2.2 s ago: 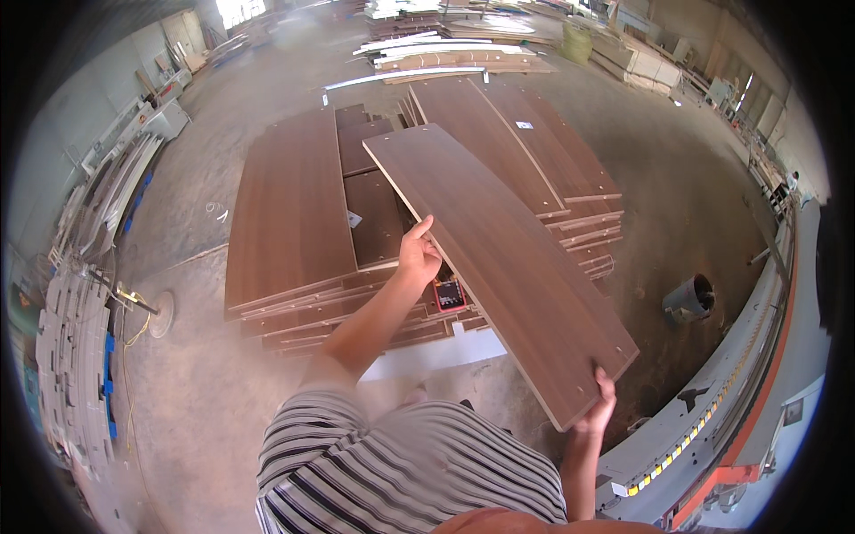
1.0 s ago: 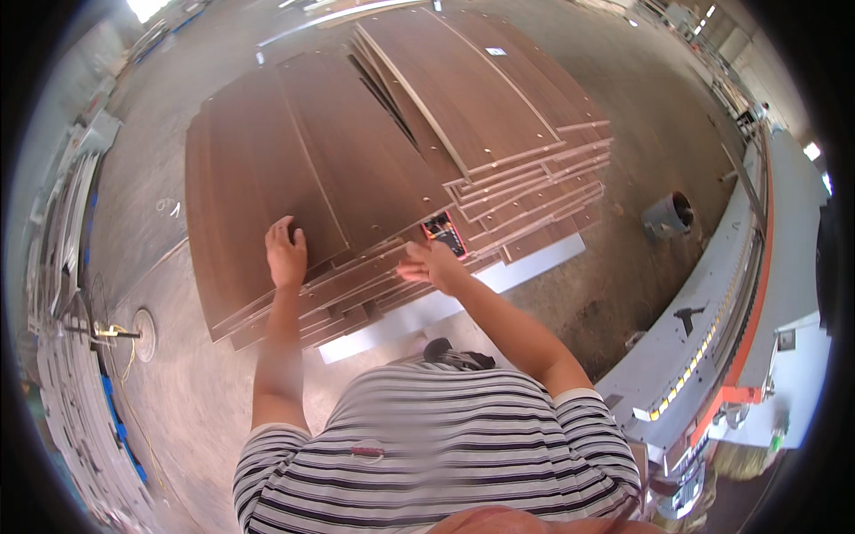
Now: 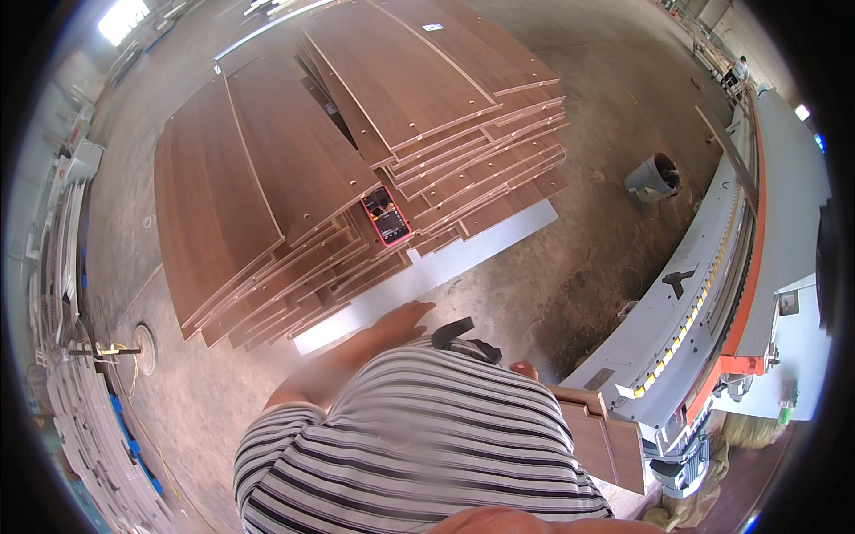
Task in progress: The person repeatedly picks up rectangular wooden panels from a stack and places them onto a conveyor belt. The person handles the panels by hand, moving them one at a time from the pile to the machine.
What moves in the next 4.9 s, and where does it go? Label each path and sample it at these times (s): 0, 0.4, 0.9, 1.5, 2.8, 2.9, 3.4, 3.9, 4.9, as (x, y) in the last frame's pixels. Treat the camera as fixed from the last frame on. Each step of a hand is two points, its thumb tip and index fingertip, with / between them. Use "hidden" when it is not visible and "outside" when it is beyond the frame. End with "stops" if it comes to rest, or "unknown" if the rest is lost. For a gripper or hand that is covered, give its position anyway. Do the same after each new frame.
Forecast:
wide brown panel with white label: (731, 154) (731, 154) (731, 154) (731, 154) (731, 154) (731, 154) (731, 154) (731, 154) (696, 323)
left hand: (423, 327)/(432, 304) (409, 335)/(415, 315) (414, 332)/(418, 319) (420, 342)/(424, 331) (431, 344)/(434, 333) (430, 344)/(433, 333) (446, 341)/(446, 332) (513, 308)/(510, 310) (603, 299)/(604, 294)
right hand: (511, 368)/(512, 370) (512, 360)/(512, 362) (510, 363)/(510, 364) (517, 370)/(515, 370) (522, 387)/(520, 387) (523, 386)/(521, 386) (525, 394)/(522, 394) (530, 403)/(527, 404) (664, 445)/(671, 451)

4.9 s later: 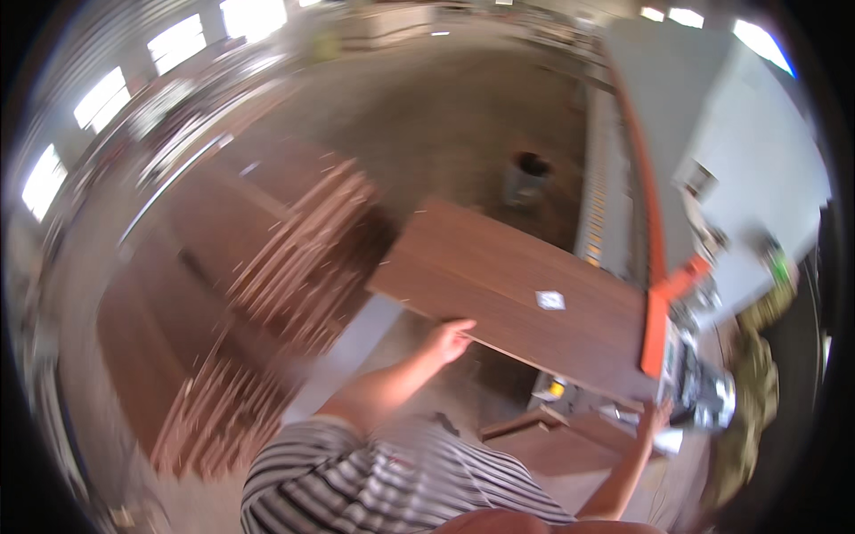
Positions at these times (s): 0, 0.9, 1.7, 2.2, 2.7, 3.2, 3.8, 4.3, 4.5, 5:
wide brown panel with white label: (521, 296) (320, 298) (192, 290) (162, 312) (161, 317) (166, 307) stops
left hand: (463, 325)/(464, 320) (276, 320)/(283, 312) (249, 378)/(250, 370) (208, 402)/(212, 403) (202, 415)/(211, 414) (198, 402)/(205, 401) (332, 417)/(333, 415) (227, 360)/(219, 351) (217, 340)/(204, 328) (332, 409)/(333, 396)
right hand: (649, 400)/(664, 398) (566, 354)/(563, 356) (280, 332)/(280, 332) (233, 349)/(233, 356) (218, 360)/(221, 368) (319, 383)/(321, 387) (457, 407)/(460, 407) (448, 404)/(450, 405) (454, 412)/(458, 411) (450, 431)/(455, 432)

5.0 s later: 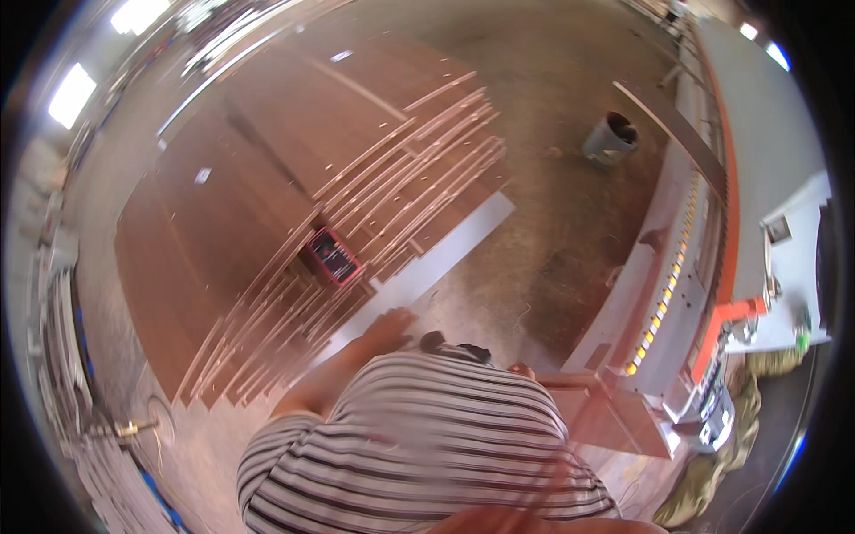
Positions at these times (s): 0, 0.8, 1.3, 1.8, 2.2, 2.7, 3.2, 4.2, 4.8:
plain brown wooden panel: (679, 136) (679, 136) (679, 136) (679, 136) (679, 136) (689, 281) (614, 283) (397, 113) (405, 52)
left hand: (406, 335)/(410, 320) (406, 351)/(405, 344) (402, 351)/(401, 345) (430, 334)/(430, 330) (511, 263)/(511, 264) (584, 237)/(585, 235) (522, 281)/(524, 266) (368, 207)/(385, 207) (340, 177)/(355, 176)
right hand: (504, 371)/(507, 373) (507, 356)/(506, 358) (507, 369)/(509, 370) (511, 384)/(513, 385) (528, 397)/(524, 401) (574, 420)/(567, 420) (661, 406)/(657, 414) (528, 192)/(521, 195) (477, 112)/(479, 108)

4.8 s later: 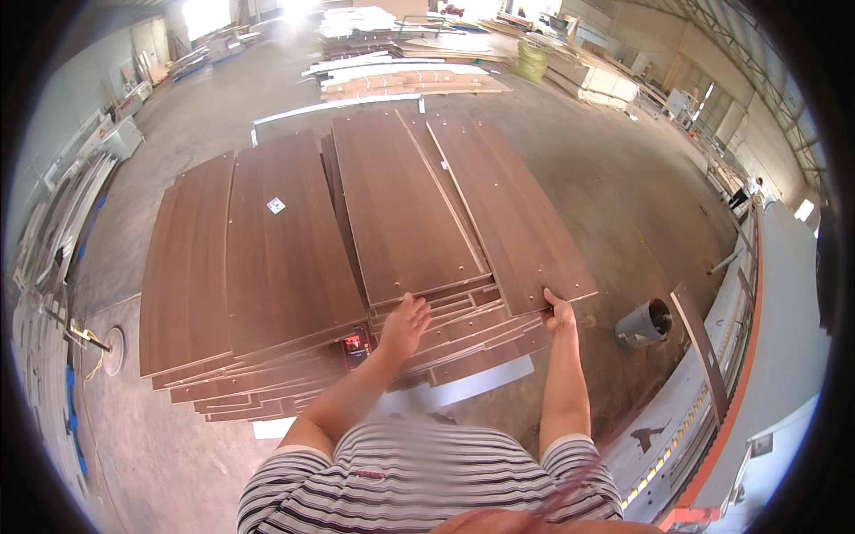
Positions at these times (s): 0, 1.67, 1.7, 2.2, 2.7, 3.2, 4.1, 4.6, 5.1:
plain brown wooden panel: (514, 211) (493, 203) stops
narrow brown panel with white label: (701, 347) (701, 347) (701, 347) (701, 347) (624, 448) (594, 459) (495, 369) (388, 217) (386, 205)
left hand: (405, 298)/(416, 301) (415, 433)/(415, 435) (421, 433)/(421, 435) (576, 441)/(559, 432) (616, 444)/(610, 443) (585, 429)/(585, 423) (446, 330)/(449, 326) (393, 271)/(380, 264) (390, 284)/(392, 261)
right hand: (547, 289)/(550, 284) (491, 523)/(487, 525) (491, 528)/(487, 529) outside outside outside (600, 485)/(592, 469) (498, 443)/(483, 437) (483, 514)/(476, 511)

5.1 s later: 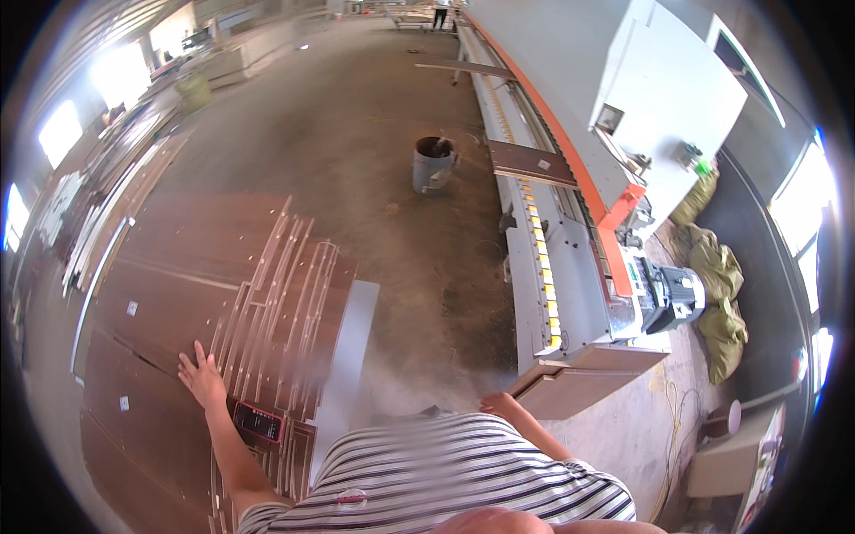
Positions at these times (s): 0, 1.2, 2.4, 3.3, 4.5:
short brown panel with white label: (532, 164) (552, 237) (315, 291) (196, 236) (196, 236)
left hand: (210, 359)/(195, 345) (376, 435)/(365, 426) (315, 381)/(312, 361) (370, 306)/(374, 307) (394, 408)/(393, 403)
right hand: (486, 398)/(480, 402) (582, 261)/(575, 263) (359, 241)/(336, 264) (486, 391)/(485, 396) (483, 376)/(480, 378)

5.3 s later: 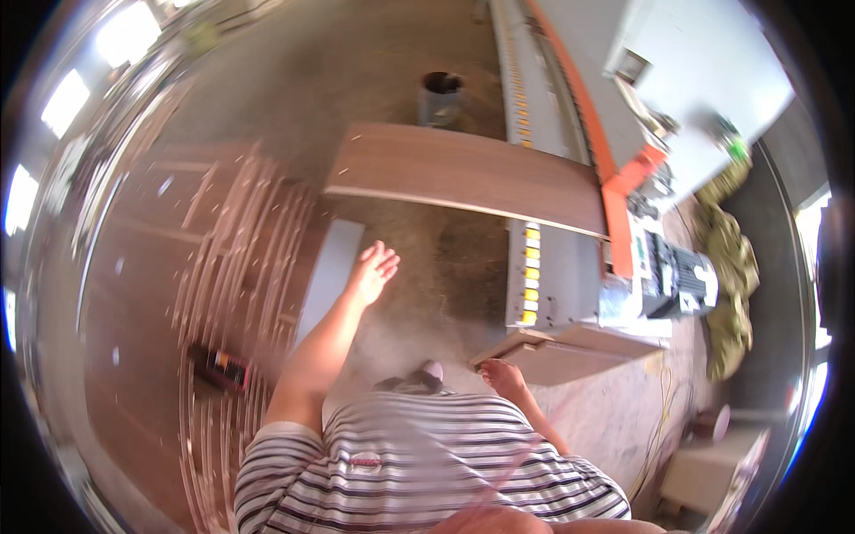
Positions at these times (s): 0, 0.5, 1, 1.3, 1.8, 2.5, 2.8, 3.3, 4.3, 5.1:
long brown wooden panel: (468, 174) (486, 213) (404, 273) (333, 257) (199, 213) (171, 194) stops
small brown panel with white label: hidden hidden hidden hidden hidden hidden (550, 108) (550, 108) (580, 212) (518, 313)
left hand: (378, 245)/(384, 246) (424, 229)/(425, 224) (344, 293)/(348, 281) (257, 274)/(259, 259) (267, 267)/(269, 253) (318, 323)/(324, 324) (306, 384)/(307, 385) (312, 392)/(312, 390) (334, 451)/(333, 436) (362, 355)/(367, 353)
right hand: (494, 361)/(488, 362) (539, 377)/(535, 375) (599, 319)/(596, 330) (568, 291)/(554, 289) (309, 220)/(300, 225) (409, 328)/(404, 331) (438, 338)/(433, 341) (485, 344)/(480, 344) (602, 236)/(593, 233) (571, 320)/(567, 305)

